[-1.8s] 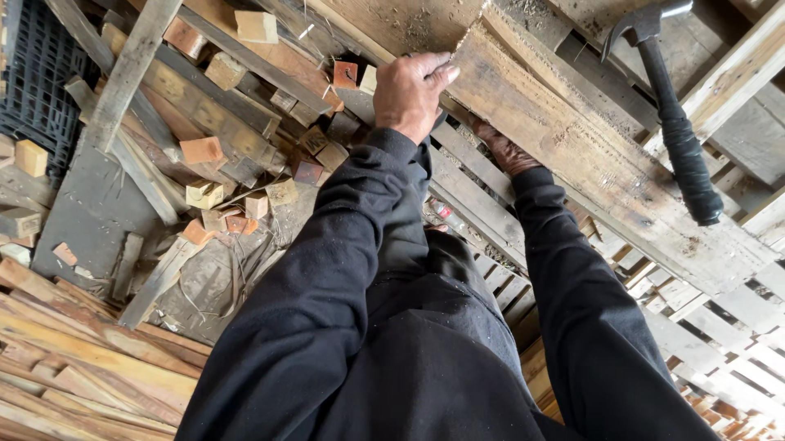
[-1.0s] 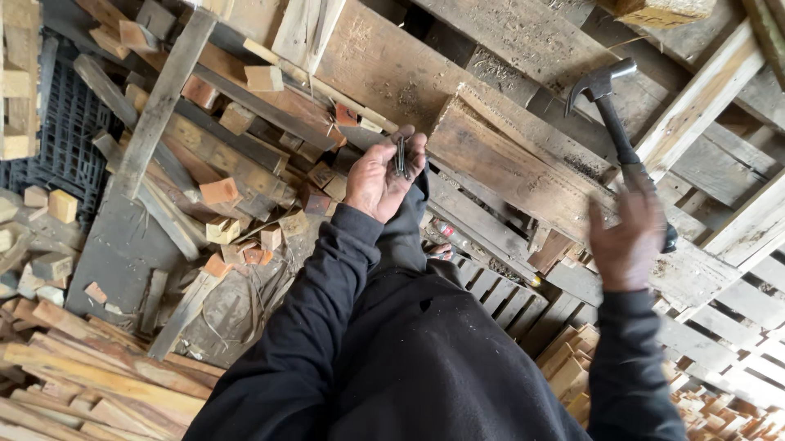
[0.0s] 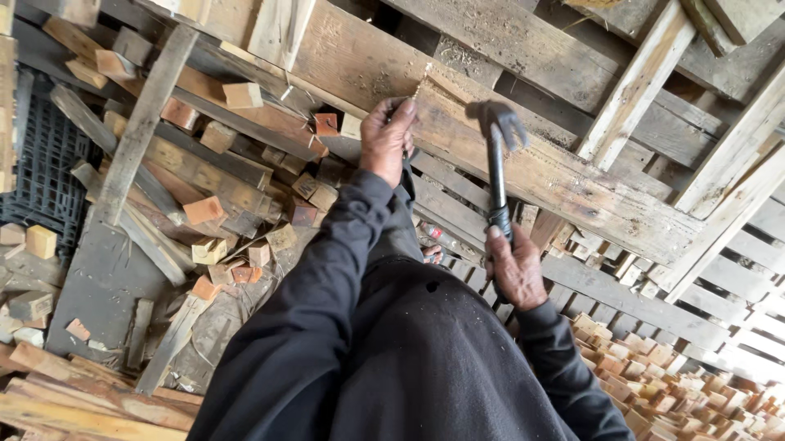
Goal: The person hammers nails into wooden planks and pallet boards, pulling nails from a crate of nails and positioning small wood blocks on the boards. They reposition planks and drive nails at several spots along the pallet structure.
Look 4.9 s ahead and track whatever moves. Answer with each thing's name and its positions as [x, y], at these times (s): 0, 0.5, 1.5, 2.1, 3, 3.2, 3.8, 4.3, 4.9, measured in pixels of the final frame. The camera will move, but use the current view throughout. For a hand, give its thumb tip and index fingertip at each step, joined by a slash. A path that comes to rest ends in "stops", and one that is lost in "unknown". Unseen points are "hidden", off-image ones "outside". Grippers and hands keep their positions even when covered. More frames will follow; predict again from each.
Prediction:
claw hammer with black grip: [498, 196] [495, 189] [498, 158] [659, 87] [499, 153] [535, 179] [507, 219] [498, 197] [551, 171]
handful of dark nails: [402, 137] [423, 108] hidden hidden hidden [382, 89] [444, 135] [440, 142] hidden
left hand: [408, 102]/[412, 107] [434, 97]/[431, 94] [388, 57]/[394, 62] [361, 67]/[375, 62] [369, 52]/[368, 52] [390, 65]/[386, 65] [462, 128]/[458, 119] [457, 134]/[454, 126] [404, 74]/[387, 76]
right hand: [493, 229]/[491, 231] [490, 221]/[494, 231] [500, 194]/[497, 195] [603, 168]/[563, 155] [490, 203]/[491, 203] [512, 227]/[514, 222] [511, 248]/[505, 253] [508, 237]/[503, 245] [551, 221]/[535, 232]

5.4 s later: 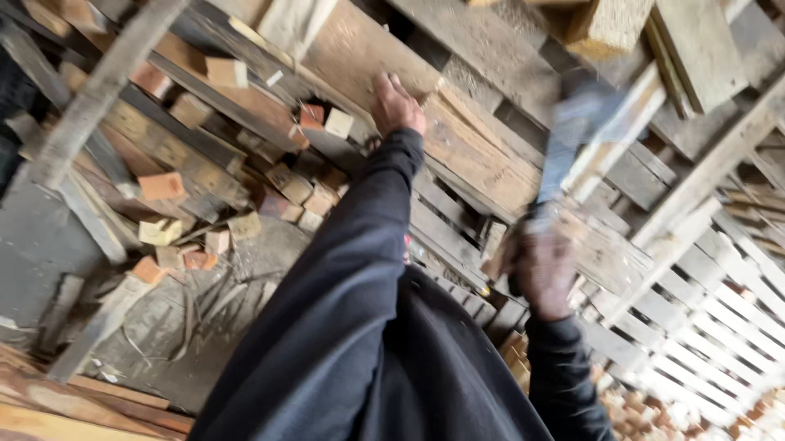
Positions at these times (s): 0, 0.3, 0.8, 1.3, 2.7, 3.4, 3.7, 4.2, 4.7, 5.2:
claw hammer with black grip: [554, 178] [564, 245] [487, 205] [502, 192] [524, 181] [575, 139] [554, 127] [563, 133] [537, 154] [562, 116]
handful of dark nails: hidden hidden [397, 78] [441, 43] [467, 85] [475, 88] [475, 85] hidden hidden hidden
left hand: [389, 78]/[394, 77] [391, 72]/[398, 81] [390, 51]/[399, 49] [450, 36]/[450, 41] [485, 79]/[482, 73] [487, 82]/[491, 71] [487, 79]/[489, 71] [482, 74]/[481, 72] [476, 49]/[475, 58] [467, 39]/[464, 66]
right hand: [547, 232]/[525, 240] [515, 242]/[513, 236] [485, 237]/[480, 246] [488, 226]/[484, 240] [521, 208]/[512, 225] [559, 172]/[545, 187] [551, 166]/[541, 189] [559, 165]/[549, 186] [539, 191]/[530, 214] [573, 140]/[553, 163]

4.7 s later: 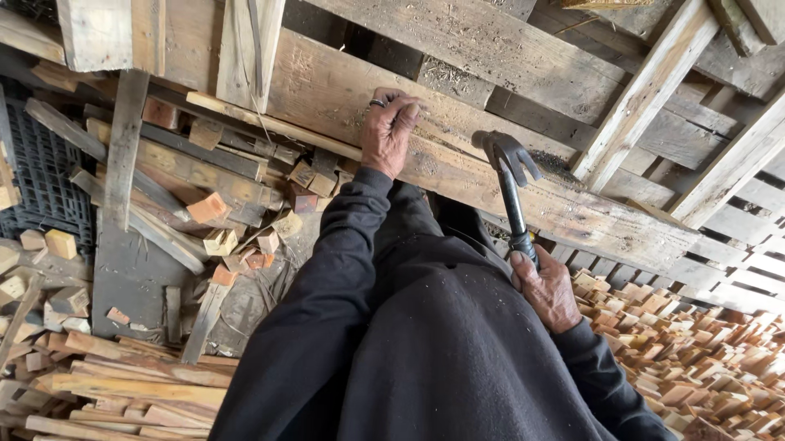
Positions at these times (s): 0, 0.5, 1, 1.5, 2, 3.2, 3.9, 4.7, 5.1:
claw hammer with black grip: [512, 206] [530, 171] [529, 171] [697, 201] [695, 206] [571, 107] [557, 57] stops
brown cracked wooden plank: [540, 202] [540, 202] [540, 202] [540, 202] [540, 202] [540, 202] [527, 170] outside outside
handful of dark nails: hidden hidden hidden hidden hidden hidden hidden [335, 103] outside
left hand: [416, 107]/[424, 105] [406, 94]/[416, 112] [408, 89]/[419, 109] [411, 86]/[424, 106] [411, 81]/[422, 103] [398, 80]/[390, 70] [358, 79]/[375, 98] [314, 71]/[337, 67] outside
right hand: [515, 252]/[515, 265] [538, 214]/[524, 226] [552, 211]/[541, 240] [574, 239]/[563, 223] [589, 235]/[579, 212] [571, 167]/[586, 178] [568, 177]/[582, 155] outside outside

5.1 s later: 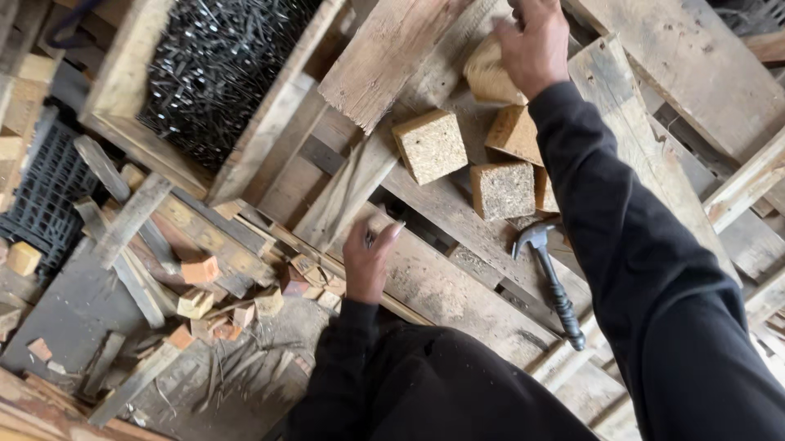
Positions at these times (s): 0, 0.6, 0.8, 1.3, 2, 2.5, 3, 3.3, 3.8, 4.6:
chipboard block with printed stamp: [493, 71] [550, 61] [589, 130] [546, 377] [500, 399] outside outside outside stops
pale chipboard block: [430, 146] [432, 148] [429, 151] [430, 271] [446, 347] [492, 370] [492, 364] [493, 364] [488, 361] [485, 370]
left hand: [395, 225]/[382, 208] [430, 180]/[417, 114] [427, 189]/[417, 123] [457, 339]/[434, 269] [437, 382]/[475, 353] [484, 417]/[519, 392] [487, 420]/[522, 391] [487, 413]/[526, 391] [484, 409]/[510, 368] [477, 417]/[518, 391]
right hand: [489, 14]/outside [536, 82]/[585, 3] [562, 172]/[644, 125] [563, 397]/[595, 365] [496, 434]/[530, 390] outside outside/[589, 433] outside/[594, 436] [531, 439]/[552, 418] outside/[484, 433]

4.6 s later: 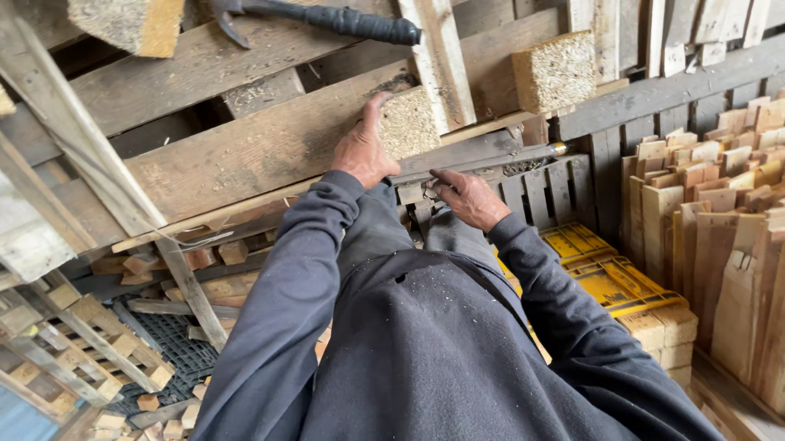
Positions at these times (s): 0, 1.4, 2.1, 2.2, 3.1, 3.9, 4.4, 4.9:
pale chipboard block: [406, 123] [391, 118] [391, 121] [392, 121] [388, 105] [387, 109] [373, 112] [377, 113]
tan chipboard block: hidden outside [316, 146] [318, 146] [316, 128] [307, 125] [302, 160] [305, 142]
left hand: [397, 167]/[386, 96] outside [315, 190]/[306, 114] [324, 189]/[316, 112] [291, 184]/[303, 180] [343, 140]/[259, 127] [339, 186]/[261, 164] [334, 179]/[273, 142]
right hand: [435, 189]/[433, 173] [379, 95]/[387, 95] [376, 94]/[385, 95] [378, 92]/[385, 94] [387, 67]/[397, 71] [381, 73]/[389, 77] [372, 86]/[370, 85] [374, 87]/[375, 88]

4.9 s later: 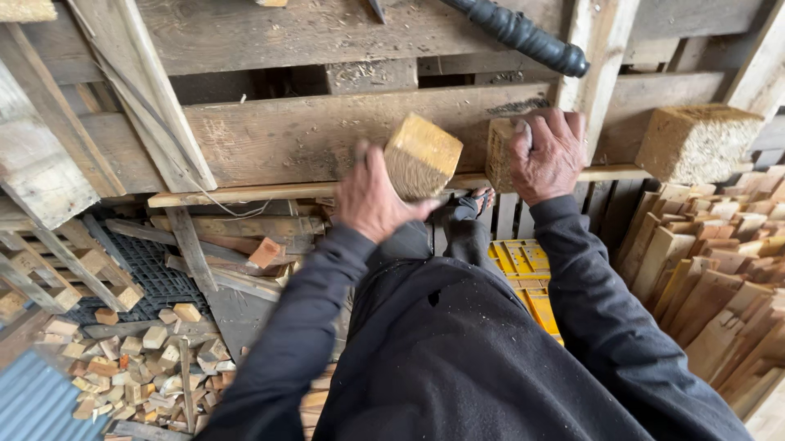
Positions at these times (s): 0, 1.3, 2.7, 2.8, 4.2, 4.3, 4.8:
tan chipboard block: [421, 157] [397, 166] [386, 148] [386, 148] hidden hidden hidden
grey weathered plank: hidden hidden outside [670, 6] [531, 172] [537, 167] [540, 169]
left hand: [438, 202]/[383, 147] [382, 212]/[403, 121] [515, 76]/[506, 73] [575, 106]/[561, 80] [632, 184]/[657, 132] [631, 189]/[663, 134] [627, 189]/[674, 139]
right hand: [523, 127]/[518, 124] [517, 127]/[526, 126] outside [627, 73]/[639, 39] [603, 174]/[676, 166] stops

